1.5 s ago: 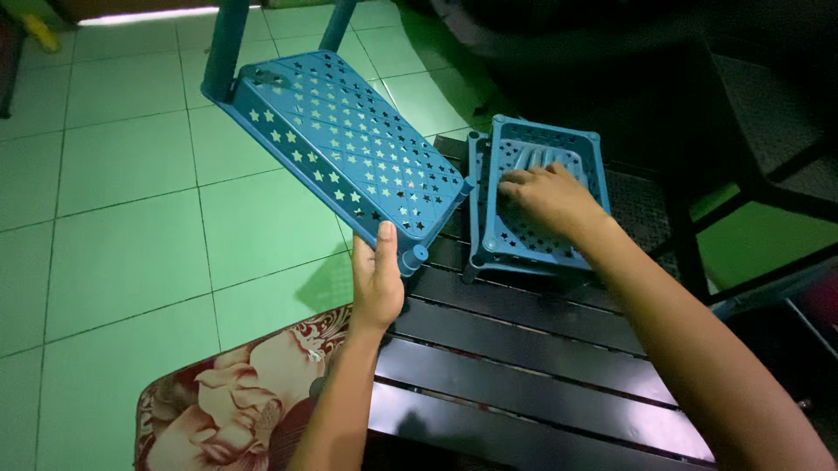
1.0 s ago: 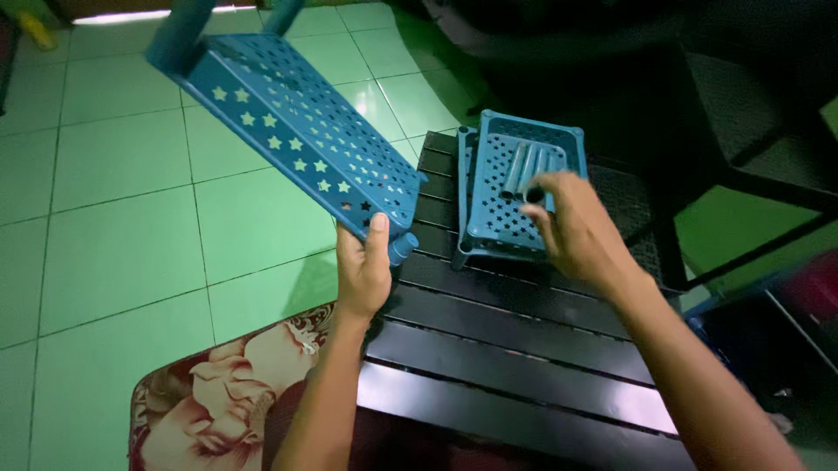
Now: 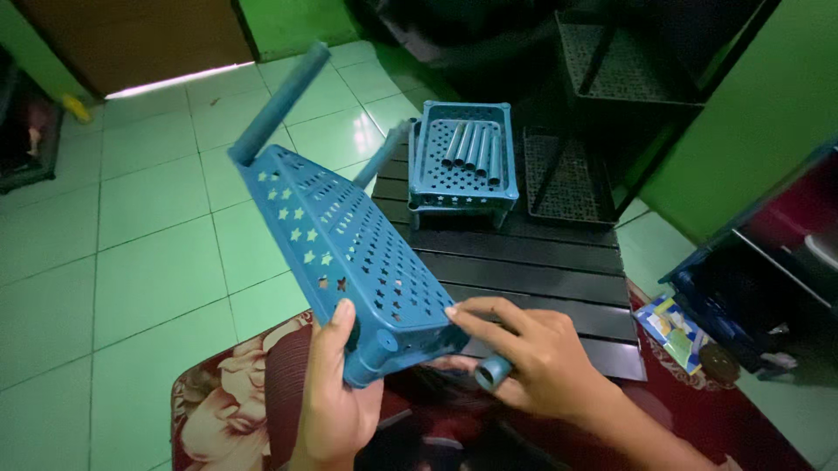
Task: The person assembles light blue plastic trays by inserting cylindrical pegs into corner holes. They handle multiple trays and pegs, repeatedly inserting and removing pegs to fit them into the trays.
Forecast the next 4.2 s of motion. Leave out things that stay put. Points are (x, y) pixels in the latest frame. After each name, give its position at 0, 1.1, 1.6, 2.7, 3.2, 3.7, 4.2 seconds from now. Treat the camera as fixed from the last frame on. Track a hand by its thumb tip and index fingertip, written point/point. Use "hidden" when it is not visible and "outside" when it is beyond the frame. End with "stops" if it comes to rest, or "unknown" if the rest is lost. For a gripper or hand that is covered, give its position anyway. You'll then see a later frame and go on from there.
light blue star-perforated tray with legs: (351, 262) (513, 259) (494, 256) (495, 256) (509, 261) (495, 258) (495, 257)
light blue cylindrical peg: (495, 370) (564, 259) (577, 224) (543, 178) (547, 179) (542, 182) (542, 184)
left hand: (343, 309)/(375, 273) (536, 197)/(524, 192) (501, 196)/(468, 152) (496, 184)/(490, 135) (504, 187)/(490, 136) (502, 201)/(515, 157) (500, 209)/(519, 163)
right hand: (459, 368)/(449, 309) (520, 258)/(559, 268) (574, 234)/(575, 220) (548, 201)/(545, 165) (555, 196)/(549, 170) (546, 195)/(569, 189) (546, 201)/(566, 191)

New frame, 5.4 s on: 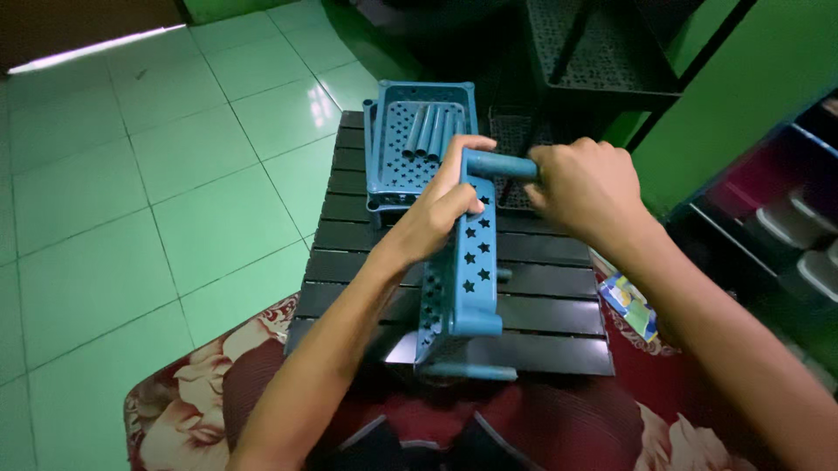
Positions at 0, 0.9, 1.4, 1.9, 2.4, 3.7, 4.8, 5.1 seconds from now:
light blue star-perforated tray with legs: (467, 259) (313, 265) (319, 252) (331, 250) (346, 239) (352, 223) stops
light blue cylindrical peg: (521, 167) (327, 142) (317, 138) (332, 133) (345, 123) (366, 126) (380, 126) (383, 135)
light blue cylindrical peg: (414, 131) (414, 131) (414, 114) (411, 116) (418, 246) (417, 245) (411, 255) (410, 267)
left hand: (475, 202)/(490, 146) (268, 203)/(263, 158) (276, 196)/(260, 149) (290, 182)/(252, 129) (305, 167)/(312, 137) (348, 222)/(353, 181) (343, 212)/(349, 171) (362, 225)/(371, 218)
right hand: (529, 189)/(539, 177) (445, 174)/(449, 172) (424, 159)/(402, 145) (417, 155)/(390, 140) (432, 267)/(407, 226) (419, 265)/(379, 235) (424, 257)/(441, 242) (415, 244)/(444, 249)

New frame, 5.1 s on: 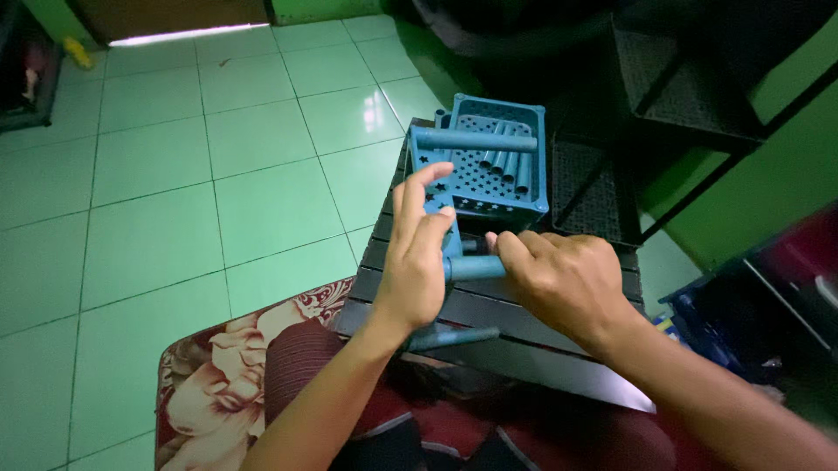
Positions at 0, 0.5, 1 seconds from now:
left hand: (447, 221)/(455, 216) (434, 213)/(445, 175) (447, 228)/(452, 216)
right hand: (491, 248)/(518, 258) (498, 284)/(504, 250) (495, 241)/(532, 273)

